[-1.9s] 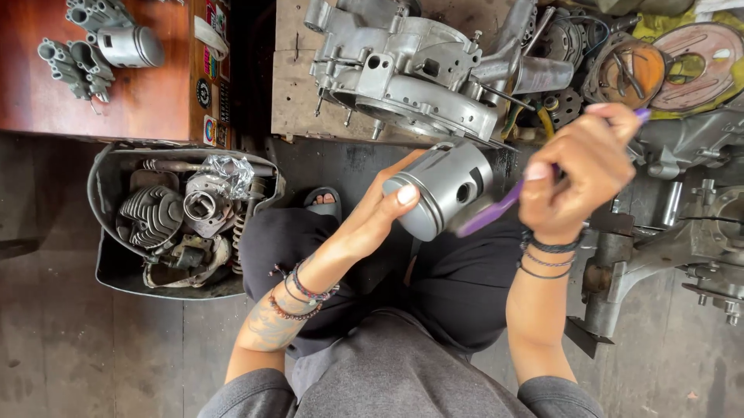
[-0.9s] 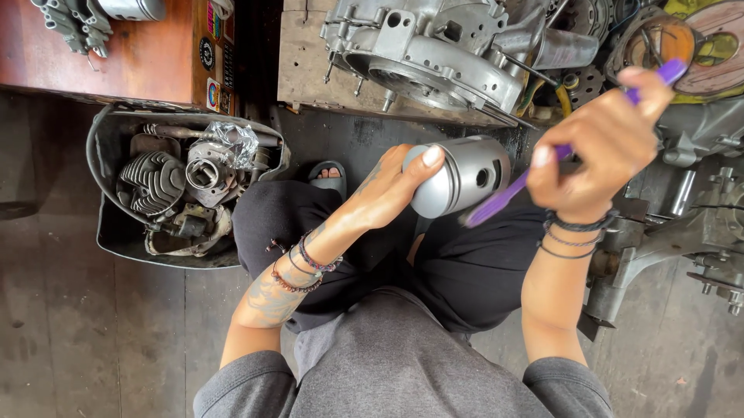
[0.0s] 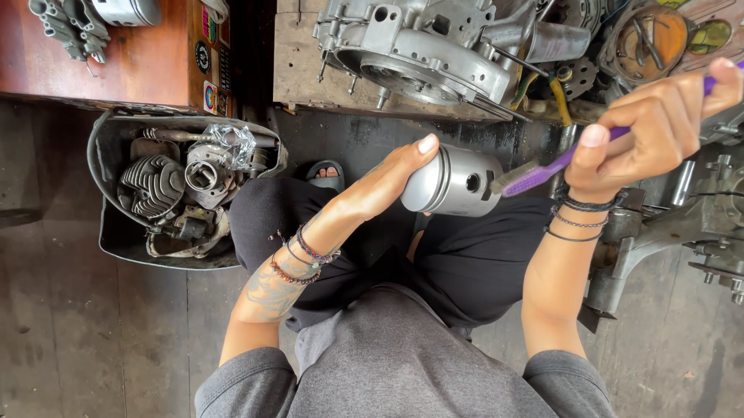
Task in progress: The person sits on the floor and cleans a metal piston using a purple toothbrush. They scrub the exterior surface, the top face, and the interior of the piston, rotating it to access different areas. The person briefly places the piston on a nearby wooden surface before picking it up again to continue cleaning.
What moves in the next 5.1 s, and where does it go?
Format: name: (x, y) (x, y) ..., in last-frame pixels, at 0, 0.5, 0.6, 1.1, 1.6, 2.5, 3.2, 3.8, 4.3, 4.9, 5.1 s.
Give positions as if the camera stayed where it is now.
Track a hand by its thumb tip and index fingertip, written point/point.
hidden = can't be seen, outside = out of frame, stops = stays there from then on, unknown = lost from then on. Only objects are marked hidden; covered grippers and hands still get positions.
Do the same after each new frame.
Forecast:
silver metal piston: (452, 180) (461, 180) (461, 168) (445, 142) (441, 152) (439, 162) (423, 154) (437, 154) (431, 156) (436, 149) (441, 161)
purple toothbrush: (604, 139) (597, 129) (556, 141) (553, 156) (537, 158) (501, 188) (512, 172) (507, 187) (533, 153) (522, 169) (529, 178)
left hand: (427, 138)/(438, 191) (436, 148)/(445, 169) (435, 152)/(469, 149) (454, 214)/(443, 83) (441, 212)/(458, 113) (414, 217)/(464, 116) (355, 168)/(416, 140) (406, 207)/(462, 104) (405, 209)/(458, 102) (462, 201)/(426, 78) (463, 217)/(433, 89)
right hand: (591, 126)/(603, 131) (592, 119)/(588, 132) (556, 121)/(545, 136) (538, 152)/(528, 162) (516, 157)/(506, 166) (493, 194)/(482, 192) (488, 175)/(479, 171) (493, 190)/(485, 190) (523, 151)/(507, 167) (506, 170)/(502, 166) (509, 179)/(503, 179)

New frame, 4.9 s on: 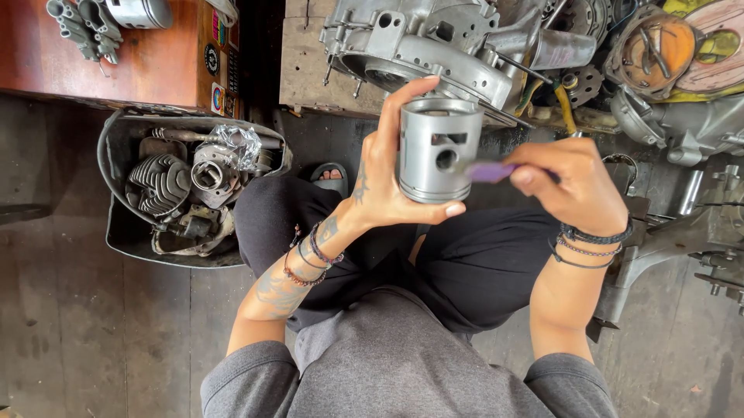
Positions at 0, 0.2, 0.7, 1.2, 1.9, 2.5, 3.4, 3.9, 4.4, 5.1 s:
silver metal piston: (439, 151) (445, 162) (434, 153) (447, 161) (447, 160) (450, 156) (528, 164) (502, 139) (459, 158) (457, 200)
purple toothbrush: (525, 172) (533, 181) (529, 179) (548, 155) (534, 160) (541, 158) (600, 172) (574, 129) (589, 156) (598, 142)
left hand: (465, 202)/(430, 81) (466, 219)/(437, 92) (453, 205)/(424, 83) (459, 216)/(442, 89) (455, 211)/(446, 89) (446, 209)/(457, 94) (395, 113)/(491, 170) (514, 204)/(500, 69) (490, 202)/(481, 126) (480, 235)/(453, 112)
right hand: (510, 173)/(506, 168) (513, 181)/(507, 181) (510, 177)/(503, 187) (526, 152)/(516, 160) (520, 162)/(510, 170) (530, 163)/(513, 170) (501, 185)/(555, 120) (497, 161)/(517, 99) (592, 148)/(600, 131) (619, 154)/(563, 111)

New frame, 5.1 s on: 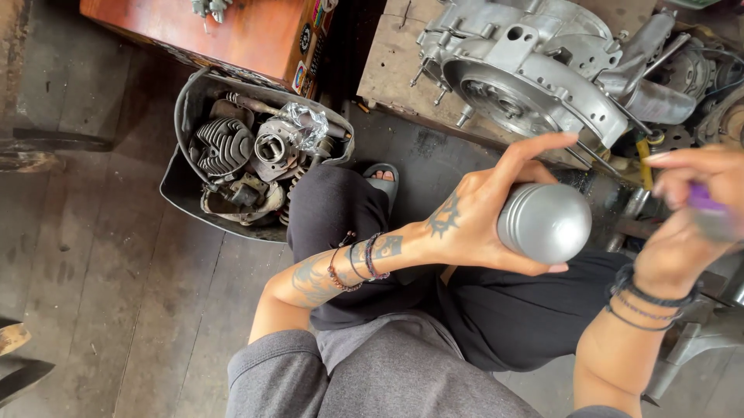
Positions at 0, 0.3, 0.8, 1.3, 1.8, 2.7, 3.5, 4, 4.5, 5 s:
silver metal piston: (542, 222) (534, 205) (525, 221) (524, 209) (531, 218) (535, 238) (519, 214) (528, 221) (518, 214) (525, 212)
purple toothbrush: (699, 197) (596, 215) (589, 216) (580, 202) (594, 209) (598, 236) (578, 199) (586, 206) (578, 199) (599, 203)
second silver metal piston: outside outside outside outside (338, 28) (392, 83) (382, 70) (255, 28) (256, 21) (300, 19)
left hand: (555, 263)/(563, 136) (535, 244)/(534, 103) (433, 120)/(446, 56) (281, 12)/outside (310, 29)/(359, 9) (399, 148)/(444, 86) (385, 113)/(344, 49) (276, 43)/(230, 11) (278, 35)/(228, 3) (425, 78)/(446, 51)
right hand: (727, 211)/(660, 162) (508, 255)/(568, 170) (518, 241)/(552, 185) (520, 234)/(549, 175) (531, 244)/(557, 183) (529, 266)/(560, 201) (550, 233)/(535, 181) (555, 246)/(552, 183) (544, 234)/(538, 179) (538, 240)/(547, 177)

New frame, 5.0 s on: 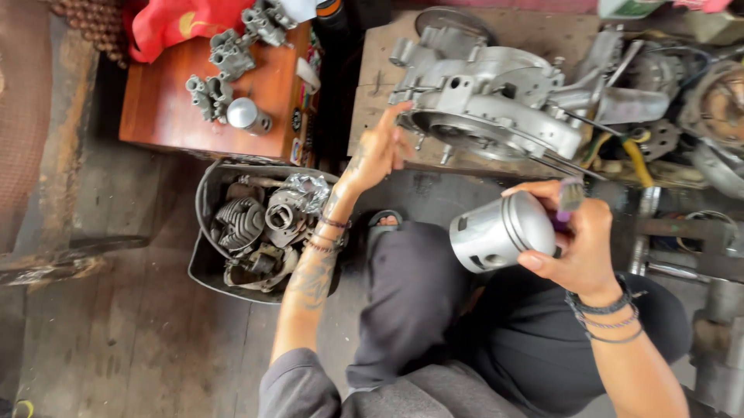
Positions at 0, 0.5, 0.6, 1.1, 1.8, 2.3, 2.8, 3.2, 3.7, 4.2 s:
silver metal piston: (501, 233) (559, 246) (556, 242) (511, 246) (520, 266) (514, 259) (517, 267) (511, 253) stops
purple toothbrush: (565, 214) (612, 227) (610, 232) (629, 188) (604, 206) (645, 142) (648, 127) (604, 191) (582, 189) (572, 222)
left hand: (395, 131)/(409, 104) (547, 326)/(598, 173) (562, 298)/(589, 180) (530, 302)/(545, 228) (540, 318)/(553, 248) (537, 309)/(550, 241) (537, 317)/(554, 248) (535, 302)/(540, 231) (536, 298)/(539, 227) (530, 302)/(538, 234)
right hand: (517, 258)/(515, 198) (536, 283)/(567, 191) (540, 288)/(545, 198) (605, 166)/(617, 203) (568, 200)/(579, 221) (636, 161)/(627, 107) (608, 165)/(587, 131) (617, 144)/(617, 188) (594, 148)/(609, 176) (568, 186)/(579, 205)

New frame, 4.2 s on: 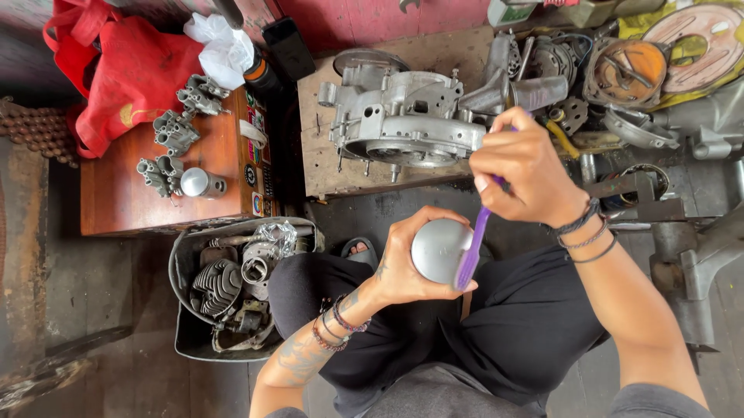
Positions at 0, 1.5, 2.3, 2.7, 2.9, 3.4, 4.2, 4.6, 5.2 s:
silver metal piston: (444, 251) (446, 250) (449, 254) (451, 254) (453, 256) (455, 258) (458, 260) (457, 258) (433, 239)
purple toothbrush: (488, 207) (501, 181) (492, 199) (493, 188) (493, 192) (494, 186) (491, 203) (491, 215) (512, 200)
left hand: (470, 285)/(462, 224) (474, 288)/(466, 226) (473, 290)/(465, 228) (477, 291)/(469, 230) (477, 291)/(469, 231) (479, 288)/(470, 227) (477, 278)/(467, 230) (478, 279)/(467, 229) (464, 276)/(450, 211)
right hand: (474, 177)/(492, 191) (494, 153)/(515, 168) (480, 169)/(506, 184) (486, 159)/(506, 174) (489, 161)/(504, 177) (483, 155)/(513, 168) (480, 173)/(495, 183) (478, 180)/(499, 191) (503, 166)/(521, 185)

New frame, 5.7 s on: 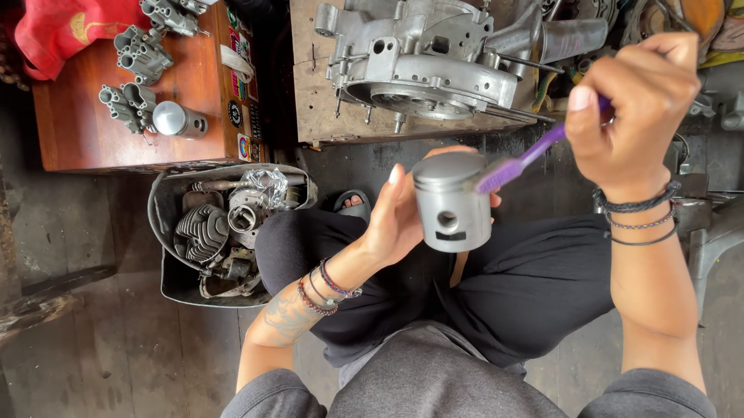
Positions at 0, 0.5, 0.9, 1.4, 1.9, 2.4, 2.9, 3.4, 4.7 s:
purple toothbrush: (564, 130) (564, 124) (555, 127) (568, 123) (562, 124) (568, 155) (543, 173) (561, 150) (518, 192)
left hand: (398, 165)/(474, 154) (404, 167)/(471, 150) (412, 210)/(473, 165) (443, 226)/(467, 131) (469, 226)/(447, 159) (463, 236)/(452, 167) (448, 243)/(449, 180) (446, 231)/(454, 179) (418, 228)/(462, 194)
right hand: (574, 83)/(593, 115) (577, 81)/(590, 112) (561, 87)/(573, 113) (576, 83)/(591, 113) (562, 82)/(579, 116) (565, 118)/(578, 139) (535, 145)/(552, 158) (548, 117)/(563, 141) (504, 157)/(523, 181)

